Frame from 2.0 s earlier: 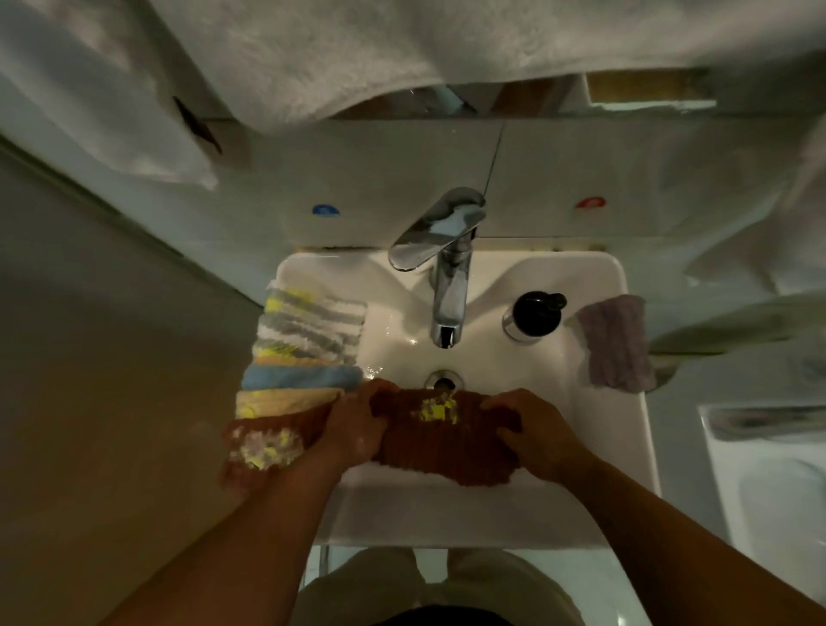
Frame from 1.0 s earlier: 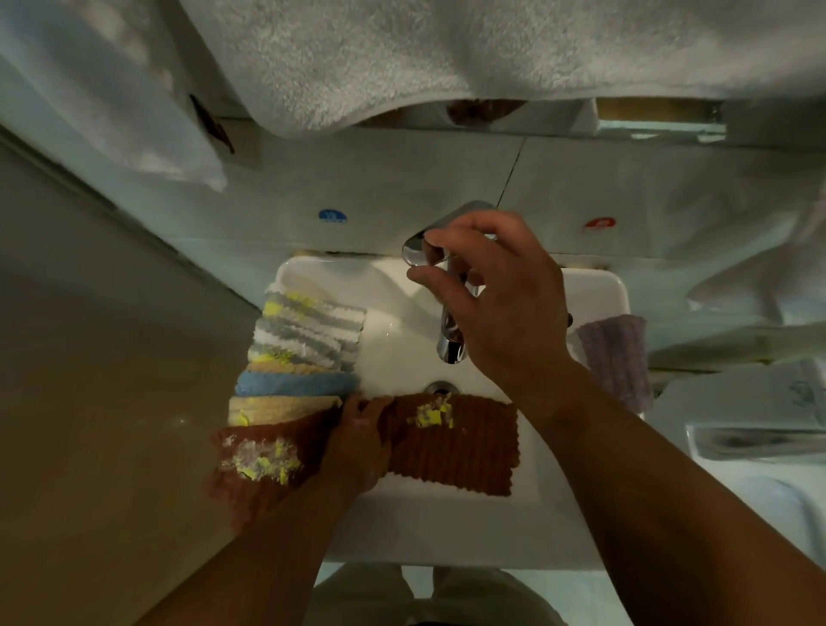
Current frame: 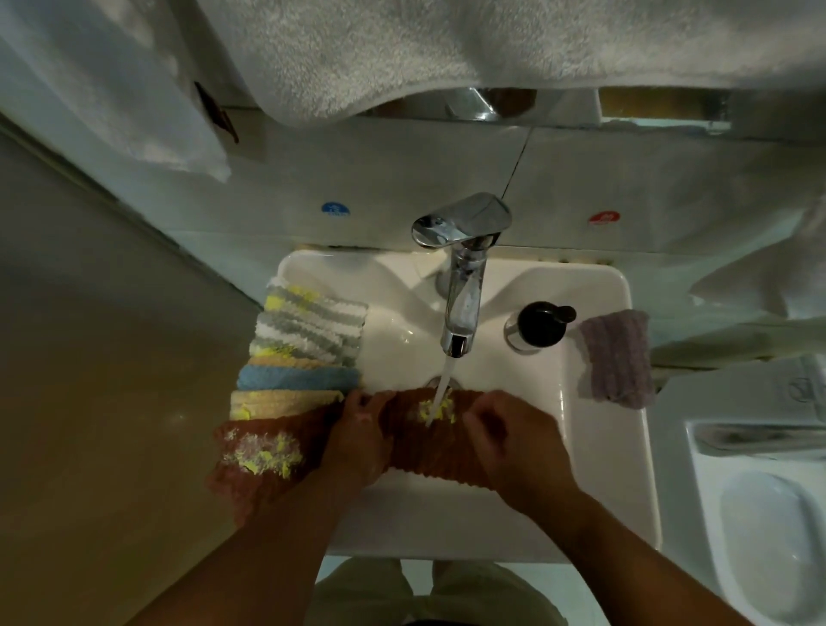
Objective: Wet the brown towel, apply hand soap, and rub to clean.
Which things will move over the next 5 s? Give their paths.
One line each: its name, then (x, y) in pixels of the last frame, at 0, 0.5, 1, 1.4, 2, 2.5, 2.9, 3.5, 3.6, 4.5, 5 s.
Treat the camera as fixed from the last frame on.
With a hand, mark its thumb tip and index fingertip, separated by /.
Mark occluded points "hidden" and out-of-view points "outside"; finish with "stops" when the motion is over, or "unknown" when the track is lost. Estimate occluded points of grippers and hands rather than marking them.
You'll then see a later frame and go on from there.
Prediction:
brown towel: (439, 439) (459, 452) (453, 438) (414, 442) (452, 454) (460, 453) (453, 455) (459, 453) (459, 453) (447, 454) (443, 454)
hand soap bottle with black pump: (537, 327) (537, 327) (537, 327) (537, 327) (537, 327) (537, 327) (537, 327) (538, 322) (537, 325) (506, 452) (494, 454)
left hand: (391, 433)/(391, 390) (410, 453)/(416, 411) (387, 436)/(397, 394) (359, 457)/(355, 411) (389, 450)/(406, 410) (387, 440)/(406, 404) stops
right hand: (467, 415)/(466, 418) (499, 467)/(505, 419) (496, 446)/(503, 398) (452, 441)/(456, 394) (488, 469)/(495, 422) (444, 324)/(437, 218) (464, 356)/(468, 297) (510, 337)/(547, 296) (508, 339)/(535, 301) (487, 454)/(467, 405) (478, 459)/(459, 427)

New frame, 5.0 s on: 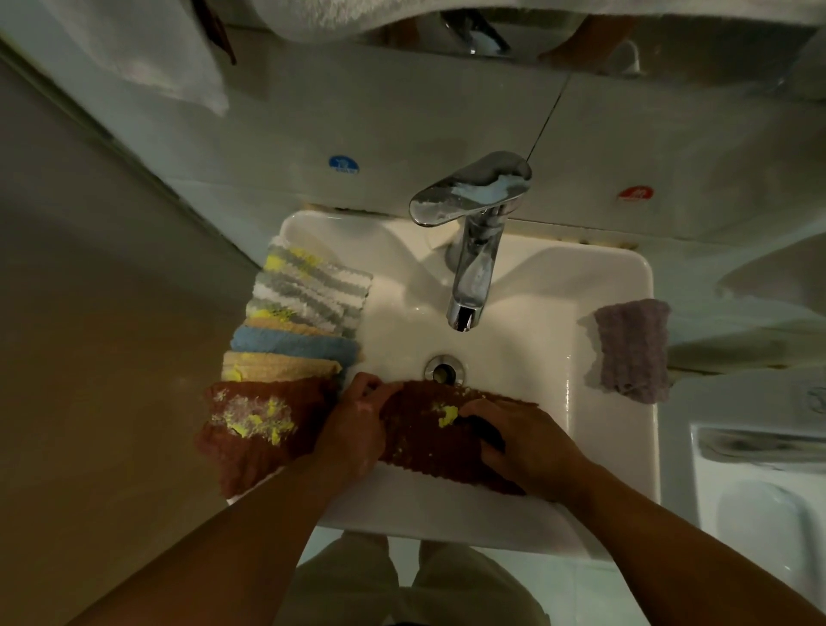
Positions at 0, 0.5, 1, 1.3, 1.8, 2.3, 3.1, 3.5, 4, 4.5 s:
brown towel: (439, 434) (440, 434) (455, 437) (455, 435) (452, 434) (444, 425) (428, 419) (450, 448) (416, 455) (431, 453)
hand soap bottle with black pump: (492, 438) (495, 435) (542, 352) (555, 297) (549, 309) stops
left hand: (377, 418)/(403, 381) (374, 423)/(399, 385) (377, 421)/(396, 383) (381, 423)/(393, 380) (406, 419)/(398, 376) (406, 417)/(400, 419) (431, 371)/(431, 376) (438, 372)/(446, 387) (412, 370)/(422, 375) (426, 369)/(449, 379)
right hand: (475, 441)/(458, 407) (478, 439)/(460, 403) (524, 342)/(552, 287) (544, 291)/(578, 252) (508, 411)/(522, 380) (478, 434)/(483, 434) (436, 358)/(426, 376) (450, 350)/(441, 373) (431, 376)/(418, 391) (432, 350)/(427, 371)

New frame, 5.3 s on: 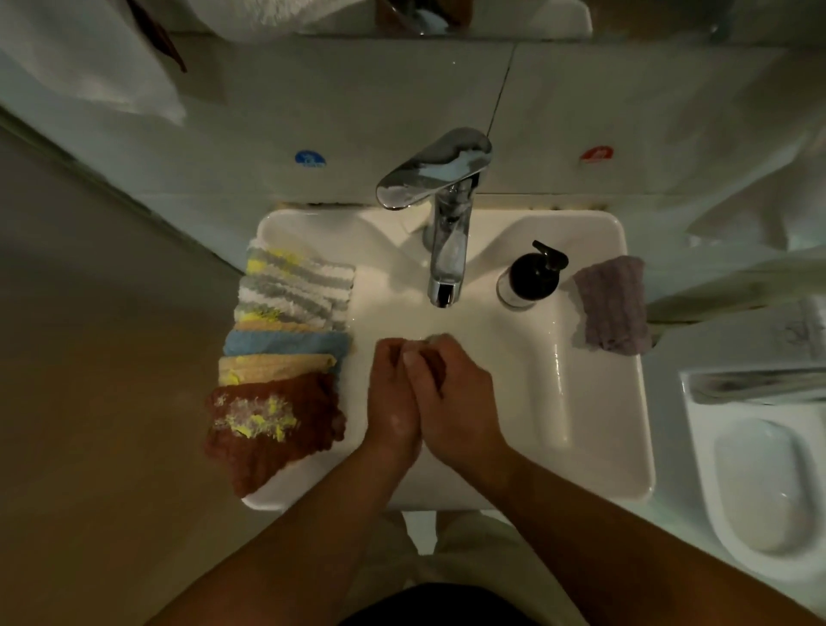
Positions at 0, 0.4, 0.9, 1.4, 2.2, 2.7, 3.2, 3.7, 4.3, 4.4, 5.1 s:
brown towel: (432, 372) (436, 372) (447, 421) (456, 417) (450, 430) (450, 413) (444, 396) (447, 420) (443, 402) (417, 419) (461, 405)
left hand: (422, 347)/(423, 355) (416, 343)/(423, 351) (438, 363)/(447, 375) (444, 370)/(449, 382) (438, 372)/(447, 385) (444, 371)/(455, 384) (428, 368)/(440, 382) (440, 360)/(456, 376) (434, 341)/(439, 360) (409, 344)/(413, 355) (465, 360)/(465, 372)
right hand: (415, 348)/(416, 359) (418, 349)/(418, 361) (443, 326)/(441, 349) (448, 332)/(437, 357) (447, 340)/(440, 365) (456, 332)/(449, 360) (457, 335)/(456, 358) (450, 340)/(442, 375) (445, 339)/(438, 368) (416, 365)/(407, 387) (456, 330)/(453, 363)

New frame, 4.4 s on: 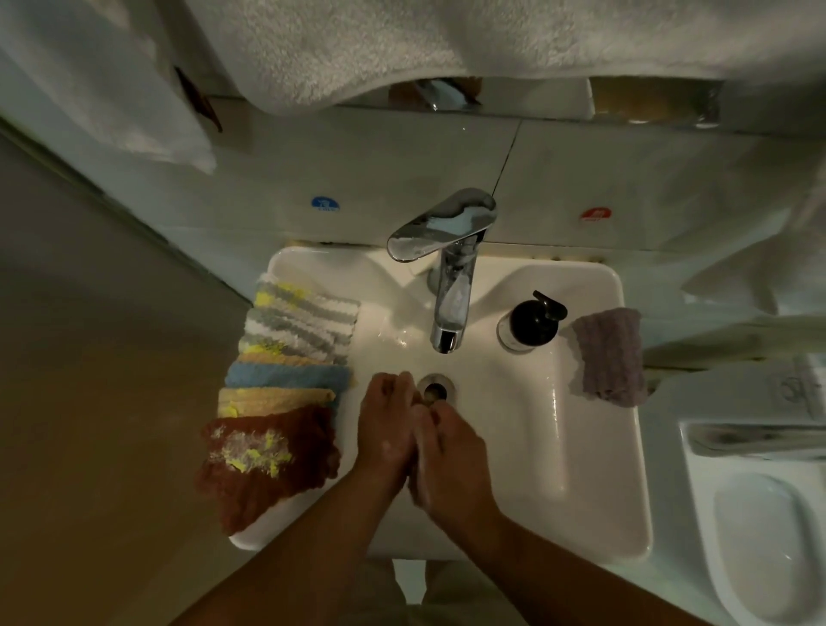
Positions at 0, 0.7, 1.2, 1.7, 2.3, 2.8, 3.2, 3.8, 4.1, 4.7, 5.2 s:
brown towel: (413, 462) (457, 450) (433, 436) (403, 473) (456, 466) (465, 459) (453, 452) (422, 422) (432, 454) (458, 445) (437, 442)
left hand: (409, 384)/(412, 395) (464, 404)/(463, 417) (425, 388)/(431, 400) (399, 384)/(408, 394) (448, 417)/(459, 432) (462, 402)/(475, 415) (445, 413)/(449, 429) (398, 404)/(413, 399) (421, 400)/(420, 386) (450, 392)/(454, 401) (433, 387)/(431, 401)
right hand: (415, 406)/(404, 428) (455, 372)/(451, 405) (433, 387)/(427, 404) (412, 414)/(397, 417) (451, 372)/(451, 402) (462, 373)/(459, 403) (459, 375)/(461, 399) (426, 435)/(437, 406) (433, 403)/(429, 416) (452, 369)/(448, 399) (429, 410)/(430, 418)

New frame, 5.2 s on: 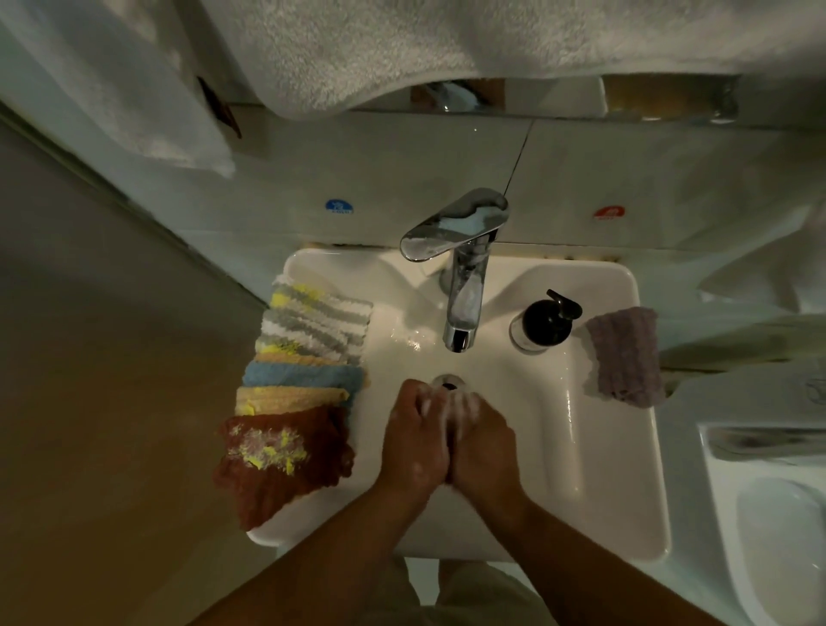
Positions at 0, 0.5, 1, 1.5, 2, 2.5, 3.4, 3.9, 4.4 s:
brown towel: (450, 441) (439, 459) (469, 455) (452, 447) (429, 469) (447, 456) (448, 423) (435, 447) (475, 458)
left hand: (446, 386)/(444, 400) (430, 384)/(434, 390) (462, 402)/(462, 411) (447, 391)/(443, 405) (429, 392)/(426, 397) (448, 396)/(441, 397) (420, 393)/(436, 382) (429, 386)/(442, 402) (471, 413)/(478, 435)
right hand: (442, 409)/(443, 417) (435, 402)/(435, 405) (469, 373)/(468, 396) (461, 386)/(459, 406) (424, 438)/(426, 431) (449, 397)/(448, 406) (471, 388)/(441, 394) (435, 389)/(429, 414) (471, 366)/(462, 398)

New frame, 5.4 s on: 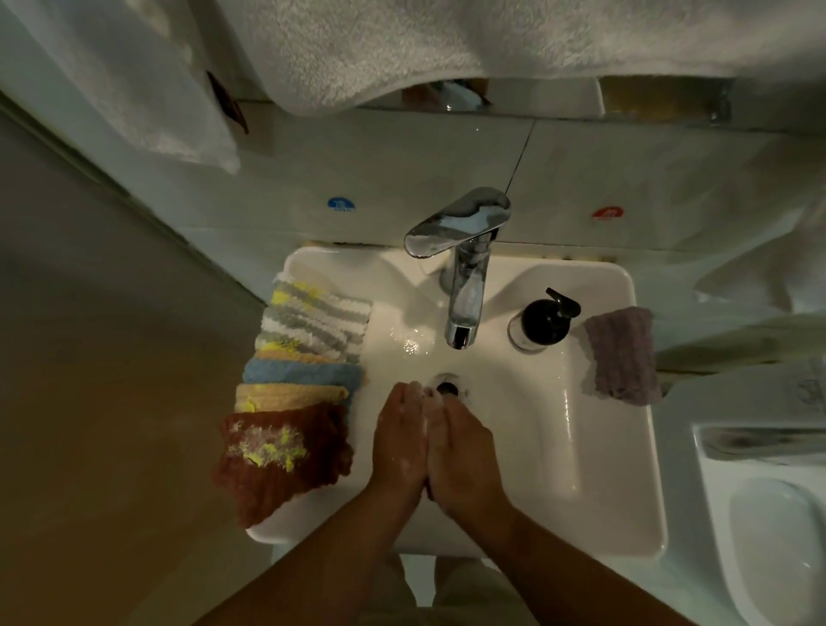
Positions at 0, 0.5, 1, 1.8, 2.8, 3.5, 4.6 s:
brown towel: (427, 471) (450, 419) (462, 451) (462, 441) (424, 428) (446, 430) (377, 328)
left hand: (412, 386)/(431, 397) (417, 394)/(404, 419) (454, 398)/(458, 411) (459, 392)/(458, 407) (413, 364)/(409, 380) (435, 393)/(434, 405) (367, 318)/(348, 312)
right hand: (431, 401)/(418, 416) (463, 386)/(456, 384) (459, 370)/(446, 391) (461, 362)/(452, 395) (429, 413)/(422, 442) (439, 413)/(442, 424) (382, 274)/(385, 281)

